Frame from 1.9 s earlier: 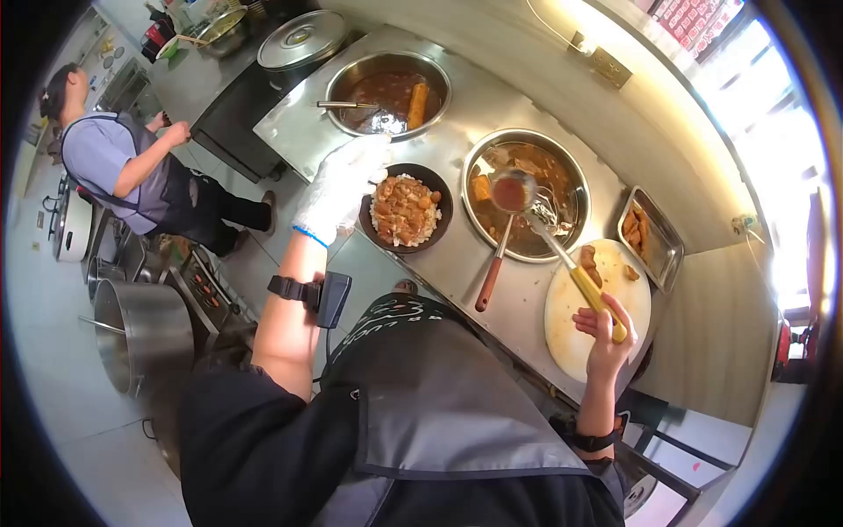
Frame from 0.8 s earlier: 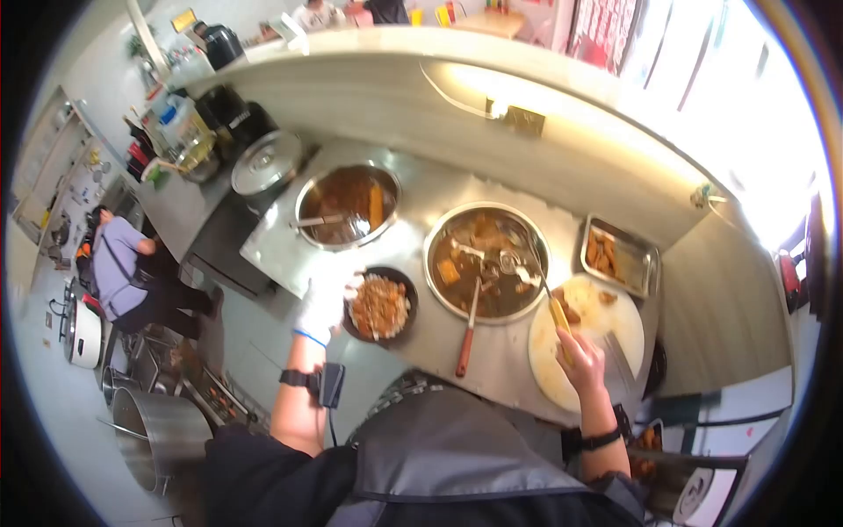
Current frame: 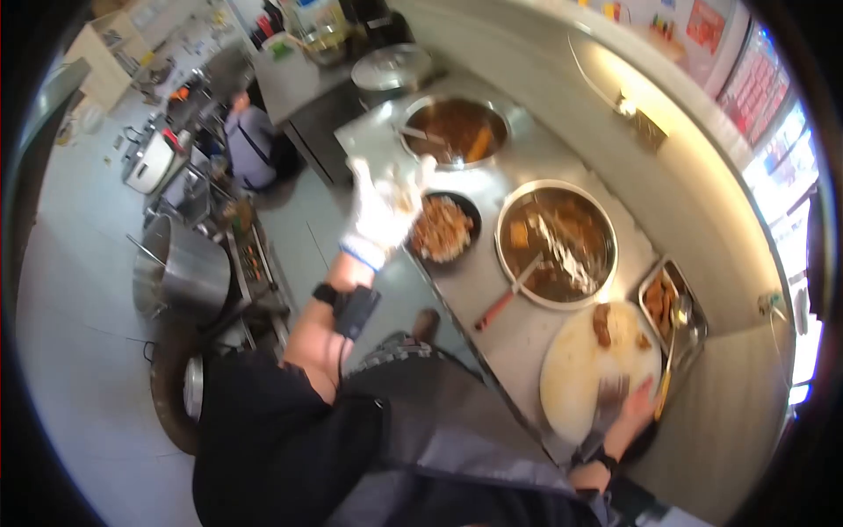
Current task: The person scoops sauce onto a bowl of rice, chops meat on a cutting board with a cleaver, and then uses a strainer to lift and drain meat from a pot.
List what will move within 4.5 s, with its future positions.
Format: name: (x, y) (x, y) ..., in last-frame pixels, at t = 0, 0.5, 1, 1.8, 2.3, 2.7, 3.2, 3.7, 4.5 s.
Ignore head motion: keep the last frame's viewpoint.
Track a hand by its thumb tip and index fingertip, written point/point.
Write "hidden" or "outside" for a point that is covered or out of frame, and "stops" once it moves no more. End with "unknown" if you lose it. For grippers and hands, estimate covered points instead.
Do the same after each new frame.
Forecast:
black bowl of rice with meat: (443, 228) (443, 228) (430, 217) (405, 165) (321, 105) (296, 92) (298, 80) stops
strainer with red-brown handle: (519, 282) (519, 282) (519, 282) (519, 282) (519, 282) (519, 282) (519, 282) (519, 282) (550, 310)
left hand: (351, 162)/(401, 157) (398, 145)/(406, 146) (309, 107)/(314, 106) (223, 146)/(230, 137) (215, 127)/(219, 119) (179, 164)/(182, 156) (192, 145)/(198, 137) (270, 76)/(276, 71) (505, 132)/(524, 145)
right hand: (659, 396)/(651, 378) (461, 264)/(457, 267) (442, 257)/(448, 250) (429, 192)/(429, 183) (335, 111)/(337, 108) (300, 94)/(305, 93) (287, 83)/(295, 89) (420, 204)/(431, 204) (525, 347)/(518, 351)

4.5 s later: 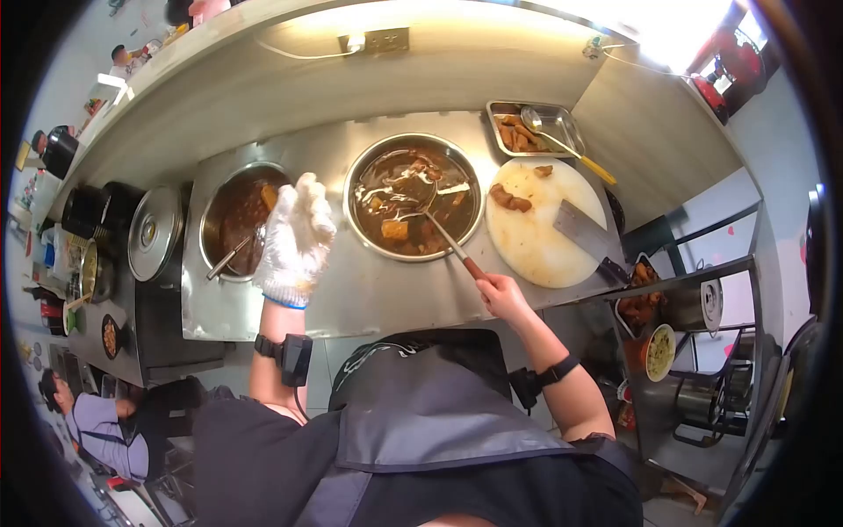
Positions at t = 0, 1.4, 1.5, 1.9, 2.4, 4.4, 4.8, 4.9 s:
strainer with red-brown handle: (452, 242) (510, 185) (520, 203) (472, 218) (460, 221) (467, 235) (422, 258) (422, 258)
large chunk of braised pork: hidden hidden hidden (248, 403) (248, 403) (236, 384) (232, 355) (277, 322)
strip of braised meat slices: (510, 199) (415, 212) hidden hidden hidden hidden hidden hidden
left hand: (287, 190)/(310, 180) (420, 214)/(422, 208) (422, 213)/(419, 210) (263, 342)/(255, 337) (283, 387)/(284, 383) (265, 397)/(268, 393) (250, 370)/(255, 361) (273, 326)/(281, 310)
right hand: (476, 283)/(475, 290) (570, 237)/(559, 213) (566, 238)/(557, 216) (541, 250)/(535, 231) (528, 250)/(523, 236) (510, 277)/(508, 263) (463, 313)/(457, 301) (494, 309)/(489, 296)

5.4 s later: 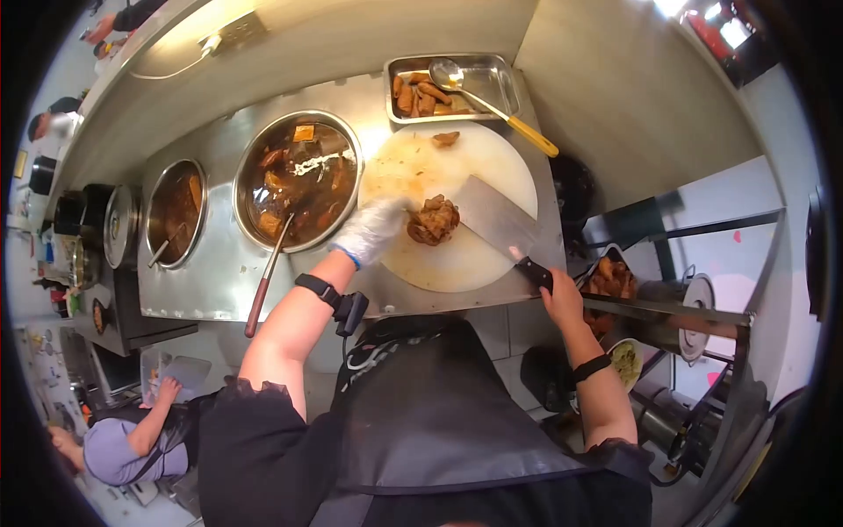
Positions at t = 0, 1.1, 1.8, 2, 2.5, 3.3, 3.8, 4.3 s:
cleaver with black handle: (501, 224) (501, 241) (500, 232) (500, 225) (497, 225) (484, 224) stops
large chunk of braised pork: (433, 220) (470, 175) (465, 175) (467, 172) (478, 180) (482, 186) (461, 183) (471, 191)
left hand: (403, 213)/(407, 199) (446, 218)/(435, 175) (449, 217)/(438, 176) (448, 217)/(438, 175) (452, 219)/(442, 179) (448, 222)/(445, 182) (443, 224)/(427, 183) (444, 230)/(433, 185)
right hand: (539, 292)/(552, 271) (543, 289)/(549, 283) (542, 271)/(552, 271) (547, 261)/(555, 264) (534, 258)/(538, 279) (516, 259)/(527, 268) (514, 274)/(521, 288) (519, 261)/(523, 279)

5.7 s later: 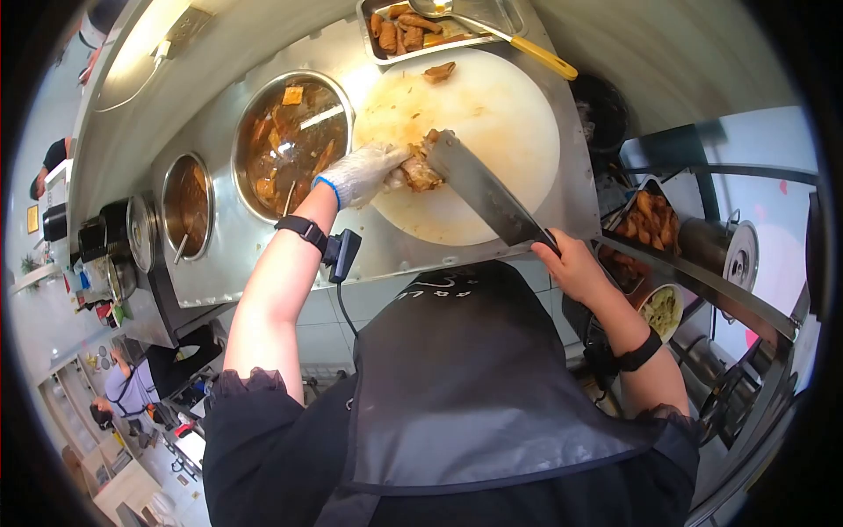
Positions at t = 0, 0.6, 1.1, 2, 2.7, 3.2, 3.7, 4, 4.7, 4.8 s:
cleaver with black handle: (485, 192) (463, 184) (469, 187) (477, 186) (463, 184) (448, 183) (443, 147) (430, 164) (416, 167) (418, 168)
large chunk of braised pork: (421, 167) (427, 164) (434, 170) (448, 175) (447, 170) (440, 166) (448, 136) (459, 134) stops
left hand: (409, 155)/(407, 173) (401, 160)/(405, 176) (398, 168)/(401, 166) (402, 188)/(404, 178) (402, 193)/(404, 178) (400, 197)/(400, 183) (385, 190)/(382, 177) (398, 179)/(392, 160) (411, 180)/(407, 163) (411, 181)/(407, 163)
right hand: (533, 247)/(546, 254) (515, 232)/(532, 229) (523, 232)/(537, 227) (529, 237)/(548, 231) (511, 241)/(532, 239) (495, 235)/(518, 237) (494, 208)/(517, 203) (475, 227)/(496, 229) (468, 234)/(491, 227) (470, 233)/(494, 227)

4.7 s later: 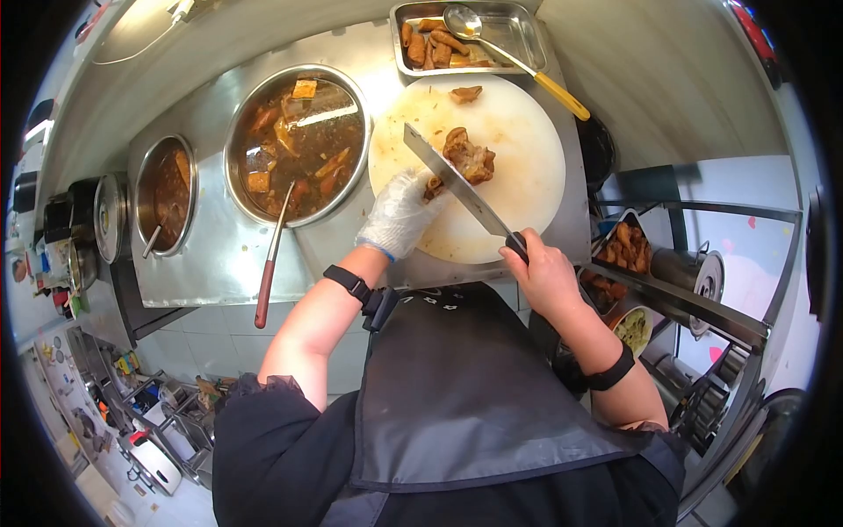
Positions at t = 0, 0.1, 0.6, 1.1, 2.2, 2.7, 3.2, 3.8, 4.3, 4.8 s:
cleaver with black handle: (457, 183) (459, 184) (436, 174) (437, 167) (450, 177) (477, 168) (482, 197) (474, 171) (485, 172) (477, 187)
small cut piece of pork: (433, 187) (434, 187) (420, 181) (425, 182) (436, 191) (453, 188) (441, 184) (444, 184) (463, 192) (446, 210)
left hand: (446, 194)/(441, 177) (444, 195)/(440, 177) (428, 197)/(413, 173) (427, 175)/(421, 168) (424, 196)/(423, 192) (454, 198)/(438, 180) (440, 198)/(430, 182) (431, 199)/(429, 174) (454, 202)/(456, 180) (434, 225)/(425, 208)
right hand: (504, 252)/(522, 246) (506, 251)/(525, 247) (483, 232)/(507, 232) (475, 226)/(497, 238) (497, 233)/(514, 233) (513, 228)/(521, 241) (524, 248)/(536, 251) (508, 234)/(522, 236) (518, 243)/(525, 245) (499, 243)/(507, 241)

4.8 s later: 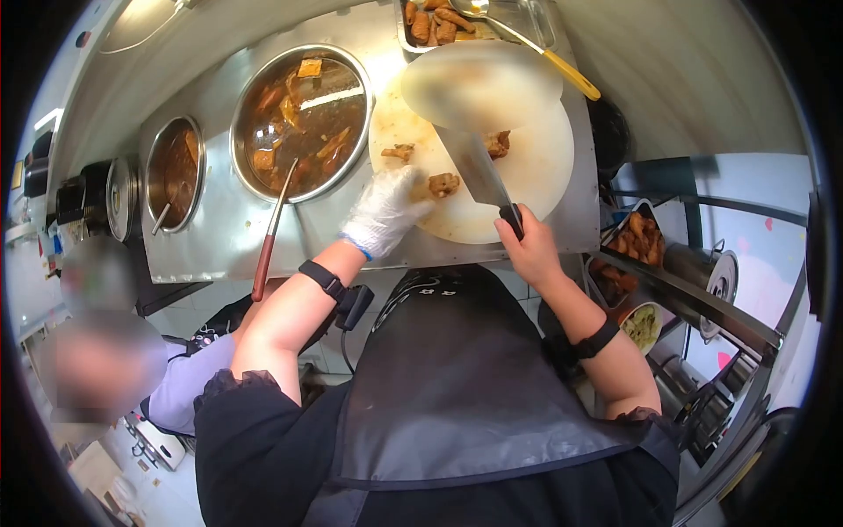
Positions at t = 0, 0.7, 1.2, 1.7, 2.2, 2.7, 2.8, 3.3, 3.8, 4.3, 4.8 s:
cleaver with black handle: (474, 163) (434, 152) (437, 125) (461, 126) (503, 129) (547, 187) (546, 197) (562, 205) (574, 206) (562, 182) (521, 165)
large chunk of braised pork: (497, 144) (497, 144) (497, 144) (497, 144) (497, 144) (497, 144) (497, 144) (498, 133) (498, 124) (467, 97) (448, 121)
small cut piece of pork: (441, 186) (449, 188) (451, 186) (451, 188) (461, 174) (461, 159) stops
left hand: (430, 201)/(421, 184) (443, 200)/(426, 192) (444, 197)/(432, 192) (445, 194)/(436, 189) (446, 187)/(444, 172) (446, 171)/(441, 166) (438, 168)/(435, 163) (504, 141)/(504, 114) (509, 141)/(506, 134) (479, 119)/(492, 100) (209, 239)/(215, 225)
right hand: (496, 222)/(506, 221) (457, 206)/(470, 203) (462, 198)/(472, 206) (480, 188)/(485, 208) (526, 207)/(529, 216) (575, 259)/(584, 258) (576, 266)/(586, 261) (584, 270)/(595, 258) (587, 266)/(595, 254) (577, 245)/(588, 227) (487, 221)/(491, 203)

